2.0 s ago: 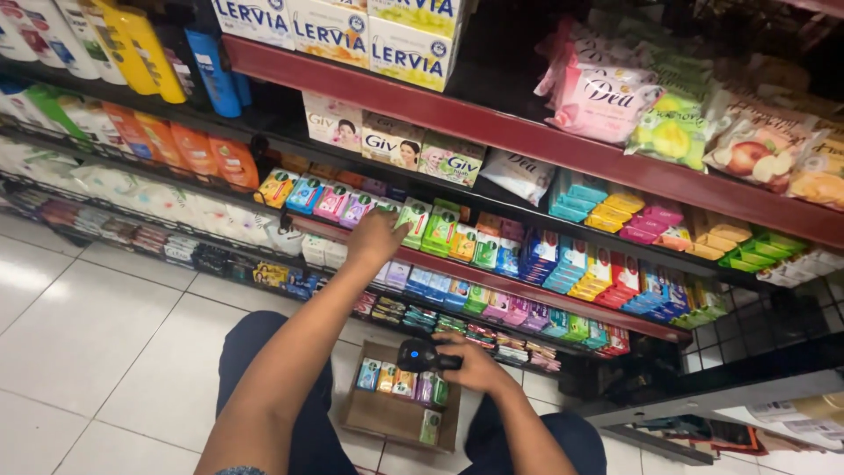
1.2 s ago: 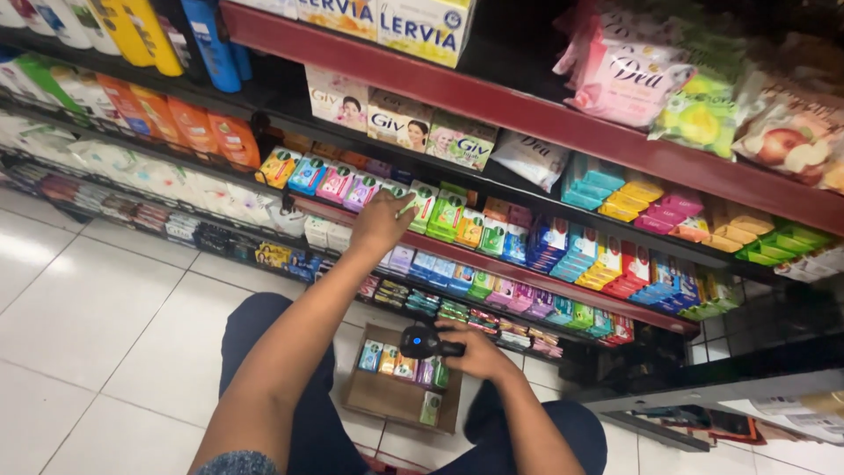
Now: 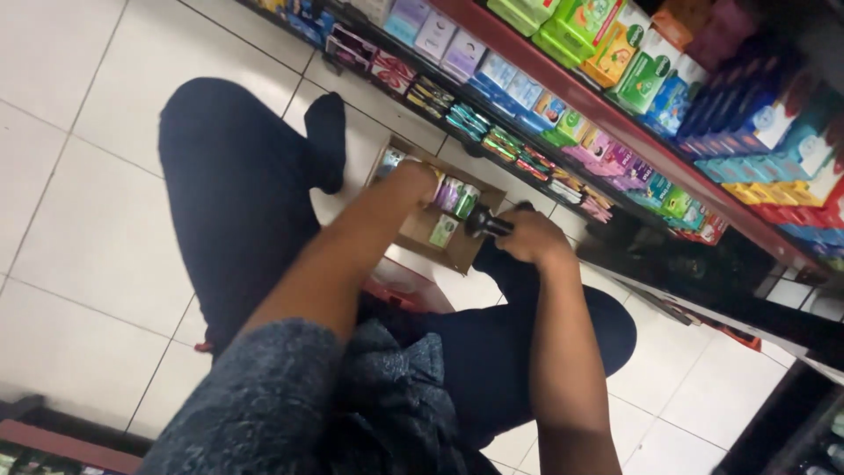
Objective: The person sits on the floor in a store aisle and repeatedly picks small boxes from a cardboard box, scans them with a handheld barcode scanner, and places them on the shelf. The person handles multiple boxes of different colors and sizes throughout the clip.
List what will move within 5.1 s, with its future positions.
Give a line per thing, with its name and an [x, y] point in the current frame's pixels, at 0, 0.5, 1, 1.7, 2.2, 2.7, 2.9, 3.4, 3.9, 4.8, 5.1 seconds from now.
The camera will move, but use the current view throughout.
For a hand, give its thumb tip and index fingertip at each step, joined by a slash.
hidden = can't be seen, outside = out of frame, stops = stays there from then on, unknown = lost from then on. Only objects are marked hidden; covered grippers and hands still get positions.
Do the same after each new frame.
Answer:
black handheld barcode scanner: [485, 223] [472, 215] [467, 211] [467, 209] [469, 210] [466, 210] [467, 211] [467, 213] [482, 197] [484, 199] [488, 193]
orange soap box: [429, 170] [429, 170] [429, 170] [429, 170] [429, 170] [429, 170] [429, 170] [429, 170] [428, 166] [397, 147] [399, 154]
left hand: [429, 200]/[426, 194] [413, 169]/[414, 162] [414, 166]/[414, 157] [410, 180]/[414, 151] [414, 176]/[414, 151] [410, 184]/[413, 181] [411, 183]/[412, 160] [408, 175]/[410, 147] [429, 196]/[435, 170] [405, 174]/[404, 156] [451, 214]/[451, 196]
right hand: [500, 243]/[497, 223] [487, 238]/[483, 216] [484, 232]/[480, 215] [485, 230]/[482, 216] [486, 233]/[480, 215] [483, 232]/[477, 212] [484, 232]/[480, 215] [485, 234]/[482, 215] [496, 222]/[498, 202] [497, 223]/[500, 199] [503, 218]/[502, 199]

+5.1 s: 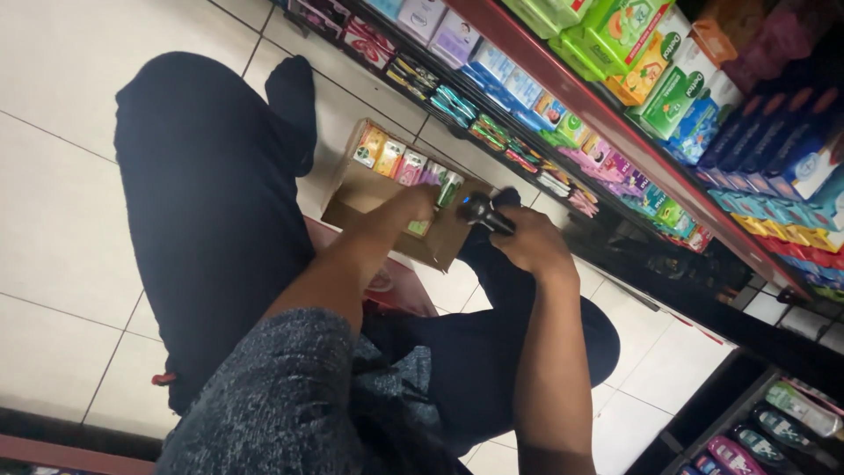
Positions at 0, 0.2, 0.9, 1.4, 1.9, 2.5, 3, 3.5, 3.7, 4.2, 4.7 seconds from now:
black handheld barcode scanner: [481, 211] [488, 212] [473, 257] [477, 260] [484, 261] [491, 242] [540, 220] [532, 229] [544, 224] [546, 219] [516, 245]
light green soap box: [419, 224] [427, 220] [432, 203] [431, 205] [448, 208] [491, 215] [538, 216] [555, 226] [545, 214] [513, 183] [539, 212]
left hand: [434, 214]/[434, 194] [427, 219]/[425, 214] [426, 221]/[423, 212] [431, 221]/[425, 219] [414, 213]/[417, 202] [436, 132]/[455, 129] [490, 121]/[481, 110] [498, 122]/[515, 131] [498, 136]/[507, 110] [465, 144]/[496, 82] [519, 176]/[506, 140]
right hand: [497, 241]/[496, 218] [499, 240]/[501, 216] [491, 288]/[493, 256] [498, 291]/[496, 258] [506, 293]/[503, 266] [509, 267]/[507, 239] [546, 255]/[565, 213] [540, 261]/[557, 223] [533, 259]/[548, 230] [531, 258]/[536, 241] [525, 276]/[525, 243]

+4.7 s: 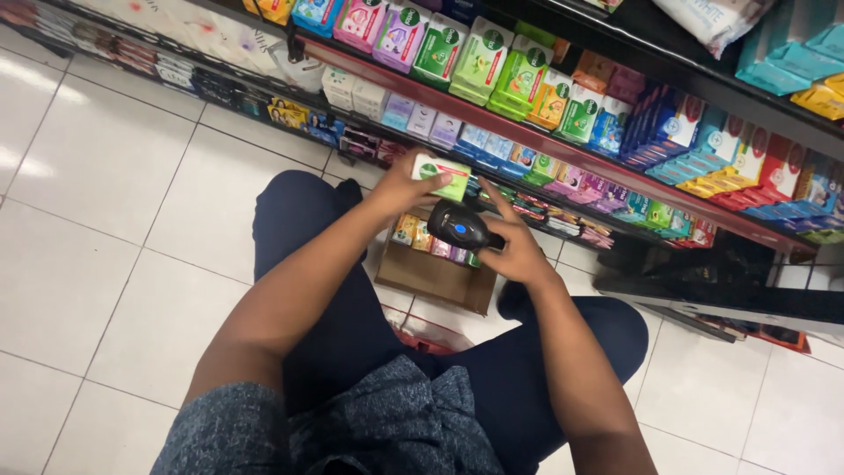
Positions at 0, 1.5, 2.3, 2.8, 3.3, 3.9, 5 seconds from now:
black handheld barcode scanner: [462, 227] [457, 214] [452, 211] [481, 239] [475, 247] [462, 248] [502, 199]
light green soap box: [442, 177] [465, 42] [462, 39] [465, 58] stops
dark green and white soap box: [473, 259] [473, 259] [473, 259] [459, 253] [445, 247] [443, 250] [436, 162]
left hand: [448, 178]/[440, 164] [485, 28]/[464, 0] [487, 30]/[453, 17] [445, 269]/[436, 273] [441, 270]/[441, 264] [449, 264]/[446, 265] [419, 165]/[426, 144]
right hand: [479, 252]/[465, 222] [473, 240]/[459, 215] [471, 236]/[458, 212] [492, 260]/[498, 248] [484, 268]/[490, 253] [471, 267]/[477, 255] [503, 223]/[513, 195]

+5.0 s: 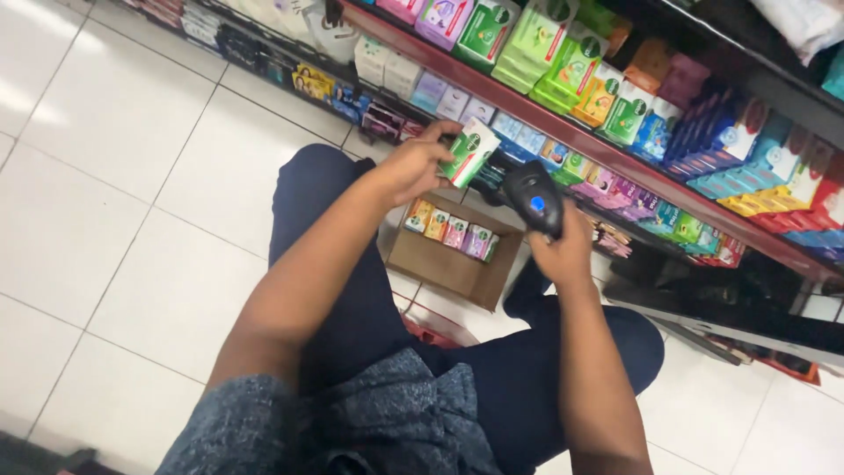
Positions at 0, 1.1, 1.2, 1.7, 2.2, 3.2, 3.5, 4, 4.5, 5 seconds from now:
black handheld barcode scanner: [535, 201] [526, 207] [526, 206] [525, 204] [518, 197] [507, 193] [507, 198] [523, 183] [518, 218] [507, 200]
dark green and white soap box: [470, 152] [462, 146] [460, 143] [459, 144] [449, 65] [474, 19] [474, 21] [483, 8] hidden hidden
dark green and white soap box: [491, 248] [491, 248] [491, 248] [491, 248] [491, 248] [491, 248] [491, 248] [491, 248] [491, 248] [472, 223]
left hand: [451, 153]/[461, 131] [448, 128]/[471, 122] [444, 126]/[468, 118] [467, 142]/[464, 123] [451, 94]/[438, 43] [474, 30]/[459, 5] [472, 30]/[456, 6] [478, 34]/[461, 10] [445, 261]/[442, 254] [469, 250]/[468, 243]
right hand: [534, 227]/[548, 197] [511, 234]/[509, 230] [512, 234]/[508, 232] [513, 232]/[513, 222] [510, 219]/[512, 217] [499, 219]/[500, 204] [500, 223]/[499, 209] [517, 211]/[524, 188] [516, 242]/[530, 230] [506, 220]/[520, 214]

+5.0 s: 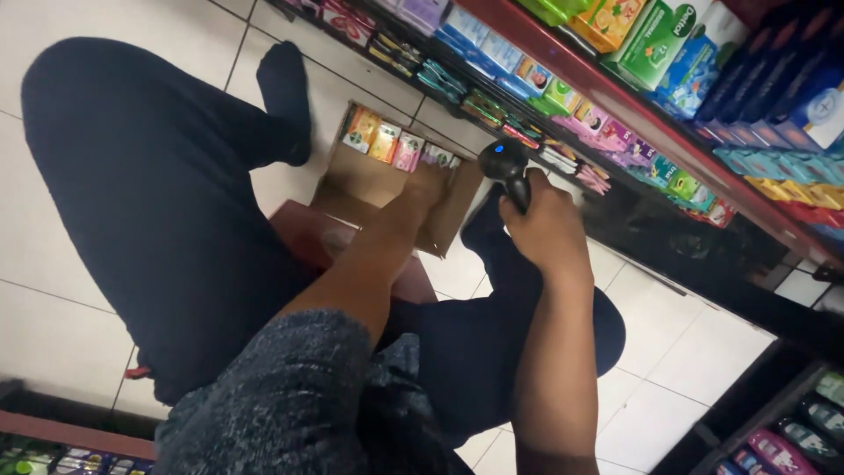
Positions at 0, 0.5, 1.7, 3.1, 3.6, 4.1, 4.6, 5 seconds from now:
black handheld barcode scanner: [506, 168] [501, 159] [495, 161] [523, 170] [532, 167] [545, 162] [540, 166] [550, 167]
dark green and white soap box: [452, 166] hidden [417, 217] [432, 205] [458, 91] [456, 107] [463, 111] [465, 111]
left hand: [446, 187]/[445, 177] [449, 173]/[457, 156] [406, 220]/[412, 209] [433, 185]/[434, 185] [450, 85]/[452, 52] [448, 125]/[450, 59] [454, 135]/[474, 77] [452, 120]/[476, 84]
right hand: [503, 200]/[522, 188] [500, 193]/[516, 177] [493, 196]/[512, 178] [525, 208]/[540, 185] [529, 211]/[549, 169] [518, 202]/[515, 180] [522, 204]/[510, 180] [531, 205]/[519, 176]

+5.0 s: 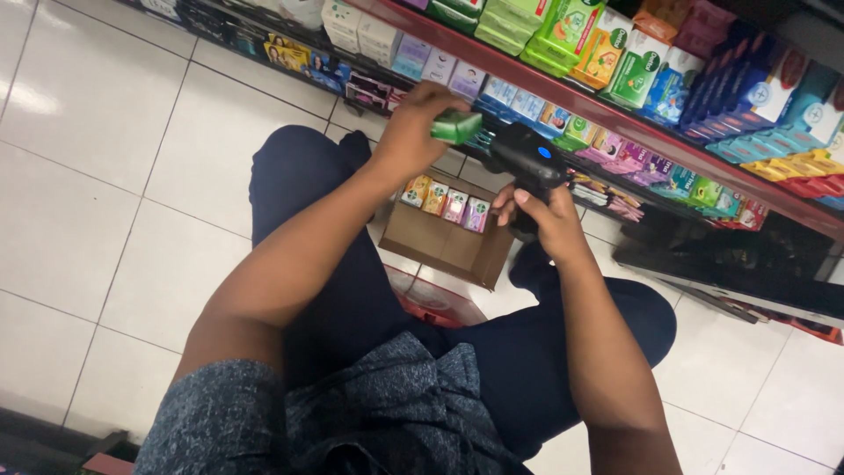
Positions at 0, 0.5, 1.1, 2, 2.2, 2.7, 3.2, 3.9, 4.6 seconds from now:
black handheld barcode scanner: [529, 161] [541, 161] [539, 136] [529, 130] [527, 128] [525, 131] [521, 130] [541, 137] [530, 137]
dark green and white soap box: [456, 127] [466, 140] [431, 80] outside outside outside outside outside hidden
left hand: [449, 138]/[463, 107] [448, 143]/[468, 111] [433, 85]/[455, 87] outside outside outside outside [468, 223]/[462, 209] [446, 239]/[442, 236]
right hand: [518, 192]/[507, 174] [527, 191]/[516, 168] [526, 165]/[515, 161] [519, 155]/[513, 149] [517, 154]/[512, 147] [514, 157]/[507, 140] [514, 155]/[509, 143] [528, 162]/[524, 153] [518, 162]/[516, 155]

